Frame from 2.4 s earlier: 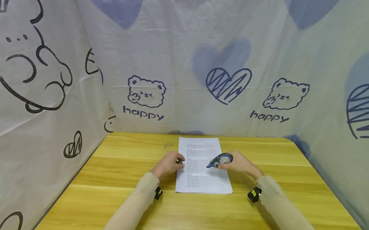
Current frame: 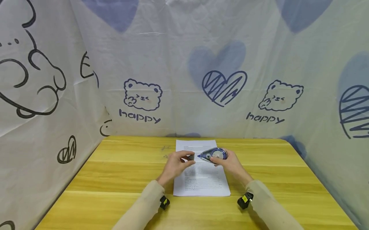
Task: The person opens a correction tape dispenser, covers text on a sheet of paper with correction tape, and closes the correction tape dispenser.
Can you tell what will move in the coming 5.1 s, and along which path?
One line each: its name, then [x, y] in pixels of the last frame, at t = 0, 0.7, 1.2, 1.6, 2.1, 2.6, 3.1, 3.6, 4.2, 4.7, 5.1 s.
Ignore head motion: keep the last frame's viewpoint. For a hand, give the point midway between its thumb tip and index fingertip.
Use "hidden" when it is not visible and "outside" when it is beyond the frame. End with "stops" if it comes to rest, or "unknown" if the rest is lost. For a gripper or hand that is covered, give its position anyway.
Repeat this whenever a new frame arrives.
blue correction tape dispenser: [214, 155] [212, 156] [211, 157] [211, 158] [210, 158] [210, 159] [210, 161] [210, 164] [214, 163] [232, 162] [238, 162]
small dark dispenser cap: [190, 157] [191, 156] [192, 157] [194, 158] [194, 158] [195, 159] [196, 161] [197, 163] [203, 161] [223, 160] [230, 160]
right hand: [209, 154] [207, 155] [207, 155] [206, 155] [206, 156] [205, 156] [203, 159] [204, 162] [209, 160] [227, 160] [233, 160]

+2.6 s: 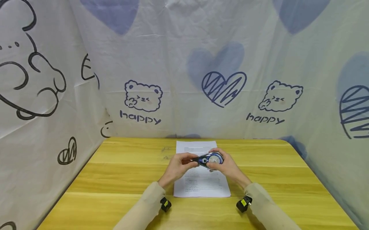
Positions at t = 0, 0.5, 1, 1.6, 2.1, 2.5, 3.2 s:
blue correction tape dispenser: [210, 160] [210, 162] [210, 165] [214, 164] [232, 163] [239, 163] [243, 164]
small dark dispenser cap: [195, 160] [196, 162] [197, 164] [203, 162] [223, 160] [230, 160] [237, 161]
left hand: [196, 158] [197, 160] [198, 162] [194, 159] [190, 160] [189, 159] [184, 165]
right hand: [205, 156] [204, 160] [204, 163] [209, 161] [227, 161] [233, 161] [239, 165]

